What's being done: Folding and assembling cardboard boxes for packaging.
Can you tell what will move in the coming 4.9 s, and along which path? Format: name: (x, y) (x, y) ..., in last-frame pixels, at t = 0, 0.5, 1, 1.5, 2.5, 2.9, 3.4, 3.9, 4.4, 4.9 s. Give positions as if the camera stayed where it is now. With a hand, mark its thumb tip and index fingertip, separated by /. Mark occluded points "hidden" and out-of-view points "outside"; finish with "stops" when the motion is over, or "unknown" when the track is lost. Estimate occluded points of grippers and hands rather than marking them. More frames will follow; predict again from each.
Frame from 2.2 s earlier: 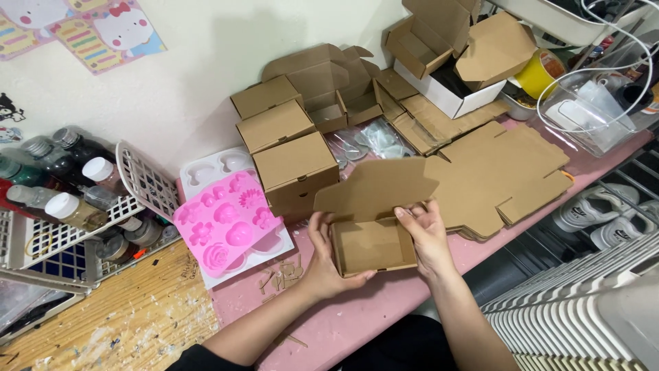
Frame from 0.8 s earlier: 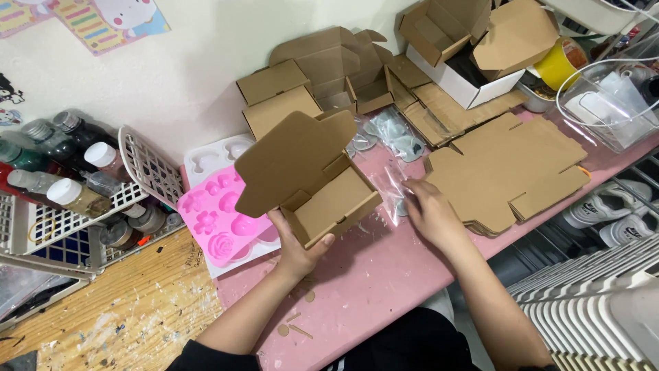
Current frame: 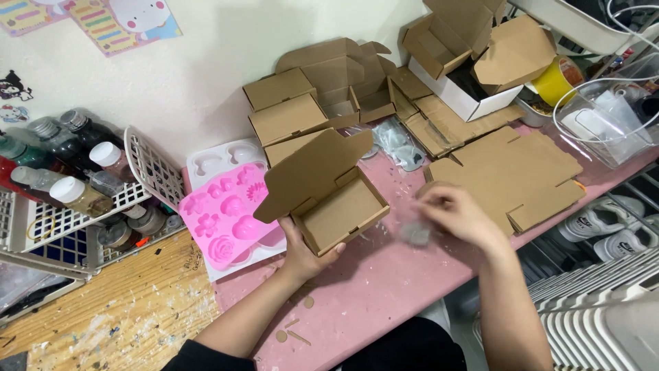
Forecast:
small brown cardboard box: (329, 201) (348, 209) (352, 214) (355, 216) (389, 233) (396, 229) (394, 231) stops
clear bag with pale blue ornament: (414, 227) (393, 201) (358, 220) (356, 225) (386, 243) (389, 241) (389, 241) (387, 242) hidden hidden
left hand: (341, 246)/(289, 199) (365, 251)/(320, 205) (370, 255)/(331, 207) (371, 249)/(336, 207) (379, 273)/(347, 210) (382, 267)/(357, 205) (379, 269)/(361, 210) (378, 266)/(356, 211) (379, 261)/(354, 209) (366, 246)/(375, 221)
right hand: (422, 209)/(421, 208) (427, 184)/(428, 183) (378, 216)/(383, 197) (368, 222)/(385, 189) (438, 221)/(441, 205) (430, 234)/(432, 230) (430, 233)/(435, 225) (431, 243)/(426, 219) (423, 249)/(419, 224) (429, 251)/(423, 228)

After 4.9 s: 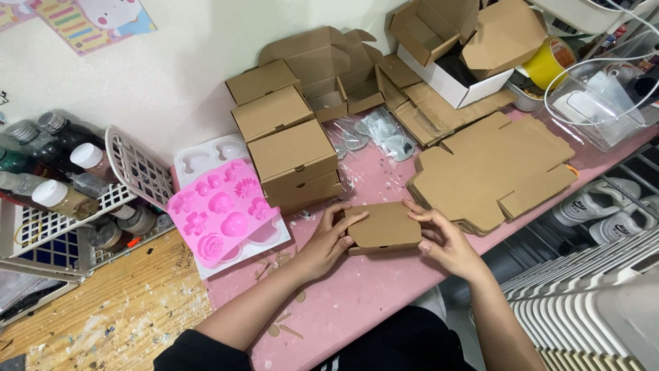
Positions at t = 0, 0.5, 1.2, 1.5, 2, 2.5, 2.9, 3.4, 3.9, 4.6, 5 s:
small brown cardboard box: (383, 227) (379, 228) (375, 231) (373, 234) (376, 235) (373, 234) (377, 235) (352, 145) (242, 83) (250, 75) (250, 75)
left hand: (354, 238)/(363, 212) (356, 237)/(360, 213) (353, 238)/(368, 218) (360, 240)/(370, 218) (369, 259)/(369, 216) (369, 267)/(375, 222) (367, 267)/(376, 226) (277, 188)/(232, 170) (275, 184)/(244, 166) stops
right hand: (418, 240)/(412, 218) (395, 249)/(380, 223) (384, 259)/(366, 238) (391, 244)/(362, 243) (388, 263)/(372, 226) (394, 249)/(377, 229) (392, 263)/(376, 234) (367, 184)/(371, 122) (273, 96)/(255, 59) (348, 149)/(340, 128) (312, 191)/(325, 145)

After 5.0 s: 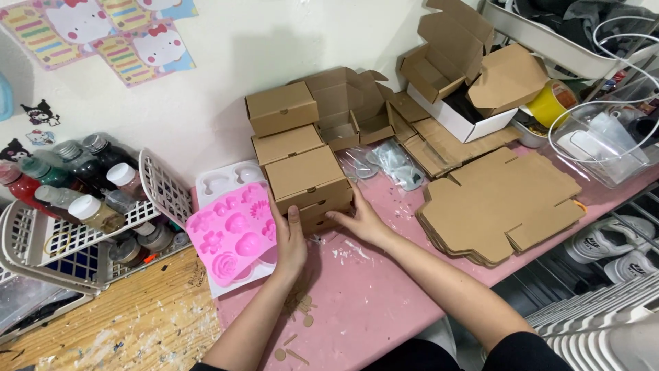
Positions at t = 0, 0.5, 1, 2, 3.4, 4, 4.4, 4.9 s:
flat cardboard box blank: (500, 202) (500, 202) (500, 202) (500, 202) (500, 202) (504, 202) (502, 201) (518, 193)
pink silicone flower mold: (234, 233) (234, 233) (235, 227) (227, 208) stops
small cardboard scraps: (299, 304) (299, 304) (299, 304) (299, 304) (271, 292) (273, 297) (276, 292) (279, 287)
left hand: (291, 208)/(270, 190) (288, 210)/(260, 189) (266, 259)/(260, 220) (290, 257)/(255, 200) (304, 292)/(307, 262) (346, 298)/(317, 249) (300, 292)/(310, 265) (415, 264)/(413, 256)
right hand: (328, 217)/(342, 174) (329, 212)/(343, 177) (328, 220)/(352, 177) (331, 226)/(343, 179) (428, 235)/(437, 212) (431, 238)/(438, 216) (435, 234)/(438, 219) (477, 202)/(473, 187)

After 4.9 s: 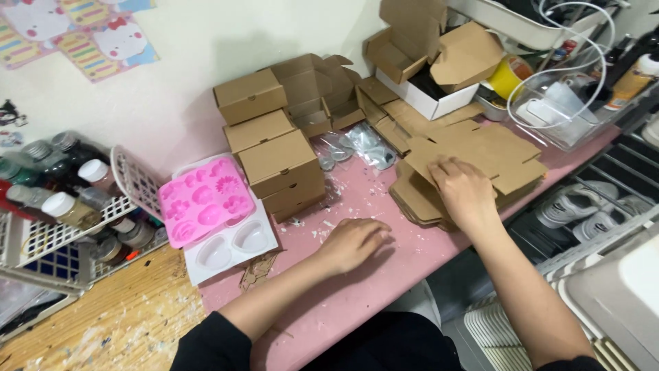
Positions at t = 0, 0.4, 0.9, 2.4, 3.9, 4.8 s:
flat cardboard box blank: (474, 160) (402, 157) (409, 196) (389, 185) (387, 173) (381, 174)
left hand: (386, 237)/(386, 231) (352, 212)/(371, 203) (326, 214)/(335, 210) (355, 198)/(355, 189) (353, 201)/(353, 189) (346, 192)/(345, 182)
right hand: (439, 173)/(434, 159) (365, 243)/(352, 224) (448, 214)/(491, 204) (398, 249)/(392, 238) (402, 223)/(405, 214) (386, 240)/(402, 211)

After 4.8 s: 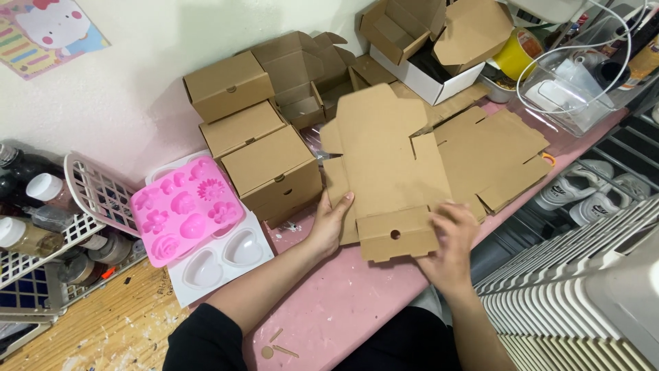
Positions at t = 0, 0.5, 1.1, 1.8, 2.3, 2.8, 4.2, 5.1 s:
flat cardboard box blank: (389, 173) (395, 171) (390, 168) (412, 175) (414, 179) (414, 173) (413, 173) (383, 178)
left hand: (350, 193)/(346, 180) (353, 194)/(345, 178) (347, 194)/(338, 174) (366, 221)/(381, 216) (364, 218)/(386, 216) (386, 240)/(387, 232) (365, 228)/(374, 218) (367, 231)/(369, 207)
right hand: (400, 249)/(419, 220) (412, 245)/(414, 230) (372, 271)/(362, 253) (444, 236)/(429, 220) (450, 239)/(432, 219) (433, 232)/(440, 213) (430, 239)/(434, 218) (408, 227)/(405, 210)

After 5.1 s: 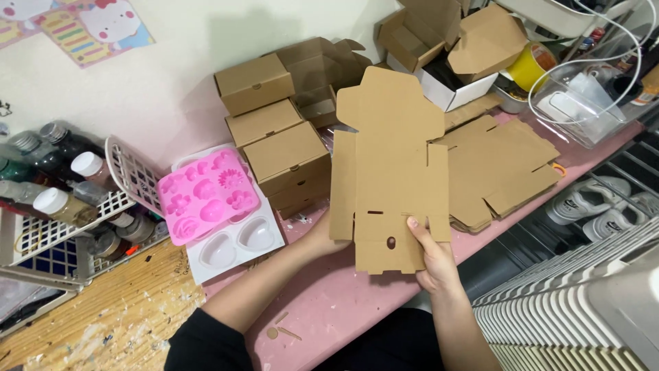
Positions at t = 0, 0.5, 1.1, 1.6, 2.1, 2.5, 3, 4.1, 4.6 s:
flat cardboard box blank: (391, 172) (413, 151) (411, 153) (425, 150) (388, 159) (400, 168) (399, 166) (372, 156) (346, 175)
left hand: (373, 221)/(376, 199) (341, 250)/(345, 244) (360, 273)/(351, 221) (363, 236)/(356, 246) (348, 219)/(355, 225) (354, 221)/(364, 228) (353, 220)/(363, 227) (359, 233)/(357, 217) (345, 216)/(345, 208)
right hand: (413, 221)/(411, 205) (425, 212)/(427, 194) (417, 221)/(422, 200) (419, 212)/(423, 193) (422, 231)/(417, 206) (426, 240)/(424, 212) (425, 229)/(428, 210) (407, 228)/(408, 213) (442, 237)/(414, 212)

